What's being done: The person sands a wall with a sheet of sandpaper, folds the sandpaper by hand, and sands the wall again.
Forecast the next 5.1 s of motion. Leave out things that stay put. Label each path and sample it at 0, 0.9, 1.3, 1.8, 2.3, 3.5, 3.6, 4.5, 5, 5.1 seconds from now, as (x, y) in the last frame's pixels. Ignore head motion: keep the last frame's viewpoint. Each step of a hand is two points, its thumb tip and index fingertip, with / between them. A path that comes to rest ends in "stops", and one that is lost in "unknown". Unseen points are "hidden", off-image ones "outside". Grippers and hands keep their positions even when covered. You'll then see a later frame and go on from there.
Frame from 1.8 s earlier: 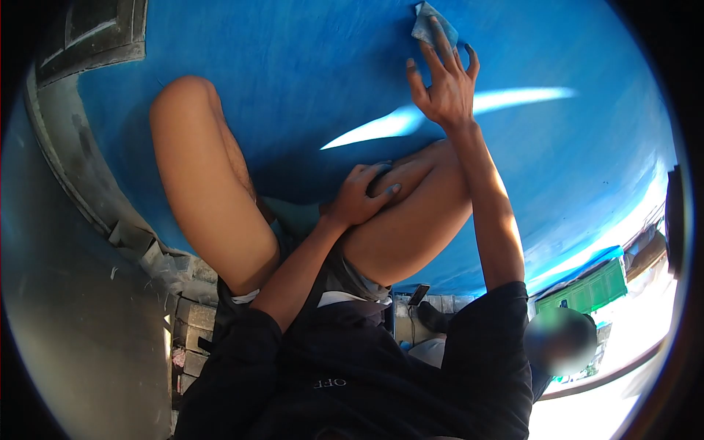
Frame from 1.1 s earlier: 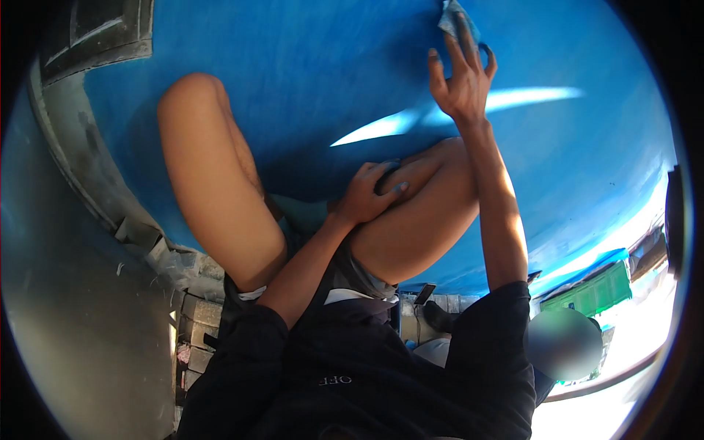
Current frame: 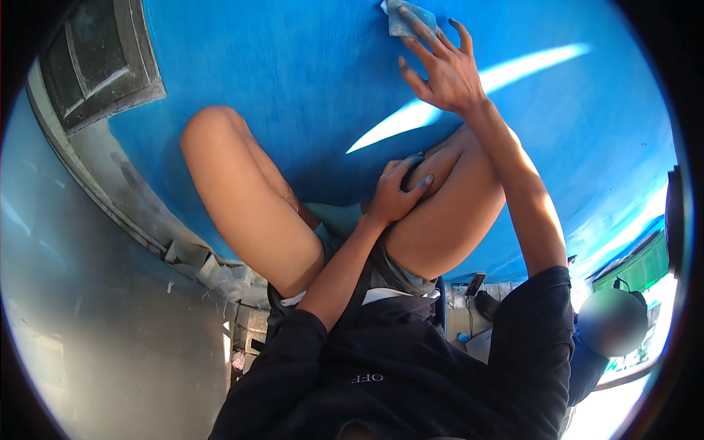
blue-stained sandpaper sheet: (408, 19) (427, 7) (413, 17) (419, 13) (419, 10) (445, 0) (434, 5) (437, 4) (422, 11) (436, 3)
right hand: (408, 66)/(404, 37) (417, 49)/(416, 26) (409, 59)/(408, 34) (408, 57)/(411, 29) (411, 55)/(412, 29) (428, 39)/(434, 14) (422, 47)/(424, 22) (422, 47)/(424, 23) (415, 54)/(413, 30) (424, 43)/(427, 19)

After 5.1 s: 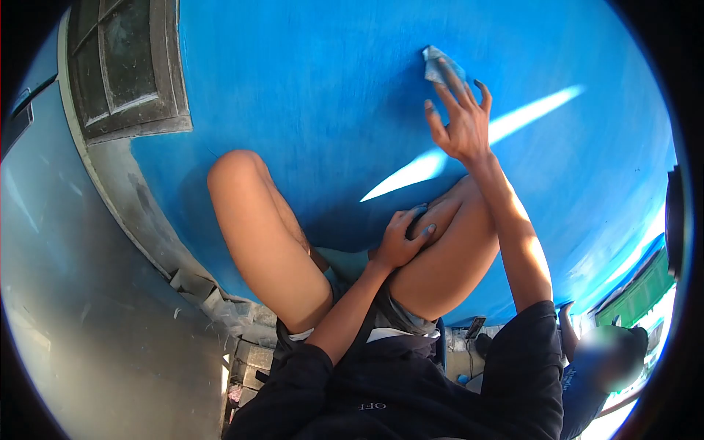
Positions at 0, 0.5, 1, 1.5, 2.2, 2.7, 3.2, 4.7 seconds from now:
blue-stained sandpaper sheet: (442, 66) (442, 70) (429, 75) (436, 72) (415, 88) (428, 79) (451, 64) (440, 71)
right hand: (431, 105)/(434, 82) (433, 106)/(438, 83) (421, 118)/(421, 95) (425, 112)/(428, 89) (414, 126)/(414, 102) (424, 115)/(426, 94) (435, 101)/(439, 80) (429, 110)/(432, 86)

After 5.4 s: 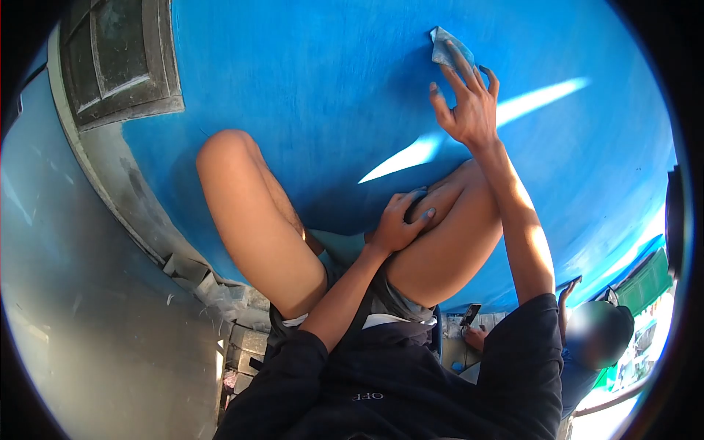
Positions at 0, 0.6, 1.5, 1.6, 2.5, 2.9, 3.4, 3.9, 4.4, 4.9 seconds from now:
blue-stained sandpaper sheet: (450, 48) (448, 49) (434, 54) (433, 58) (434, 56) (438, 55) (442, 52) (424, 61) (432, 57) (432, 53)
right hand: (432, 90)/(437, 67) (430, 91)/(434, 67) (422, 98)/(423, 74) (423, 98)/(425, 74) (423, 98)/(425, 73) (425, 95)/(427, 70) (428, 92)/(430, 67) (419, 98)/(420, 77) stops

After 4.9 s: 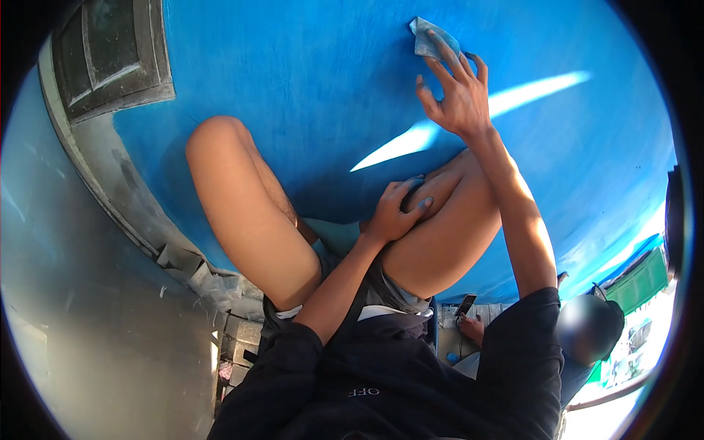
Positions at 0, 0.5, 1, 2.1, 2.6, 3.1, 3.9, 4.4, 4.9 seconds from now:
blue-stained sandpaper sheet: (433, 38) (436, 42) (439, 38) (439, 42) (421, 216) (392, 244) (492, 315) (410, 288) (495, 229)
small dark sanding block: (410, 194) (410, 194) (410, 194) (410, 195) hidden hidden hidden (355, 260) (450, 215)
left hand: (427, 201)/(418, 177) (428, 201)/(420, 177) (428, 201)/(419, 177) (428, 201)/(419, 177) (419, 210)/(408, 209) (408, 202)/(401, 206) (398, 345)/(397, 338) (369, 263)/(367, 250) (456, 222)/(457, 209)
right hand: (421, 82)/(420, 58) (427, 78)/(429, 55) (425, 79)/(426, 56) (430, 74)/(433, 59) (437, 155)/(428, 150) (385, 216)/(387, 226) (480, 286)/(478, 293) (398, 291)/(406, 295) (488, 202)/(498, 198)

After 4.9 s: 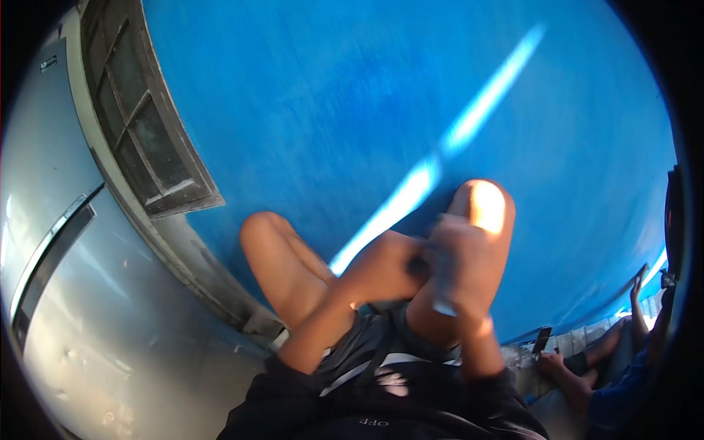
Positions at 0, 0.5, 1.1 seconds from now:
blue-stained sandpaper sheet: (442, 275) (494, 214) (314, 169)
small dark sanding block: (417, 267) (485, 201) (318, 243)
left hand: (424, 273)/(426, 259) (487, 212)/(487, 202) (327, 243)/(317, 244)
right hand: (428, 250)/(441, 243) (518, 166)/(496, 187) (303, 179)/(315, 177)

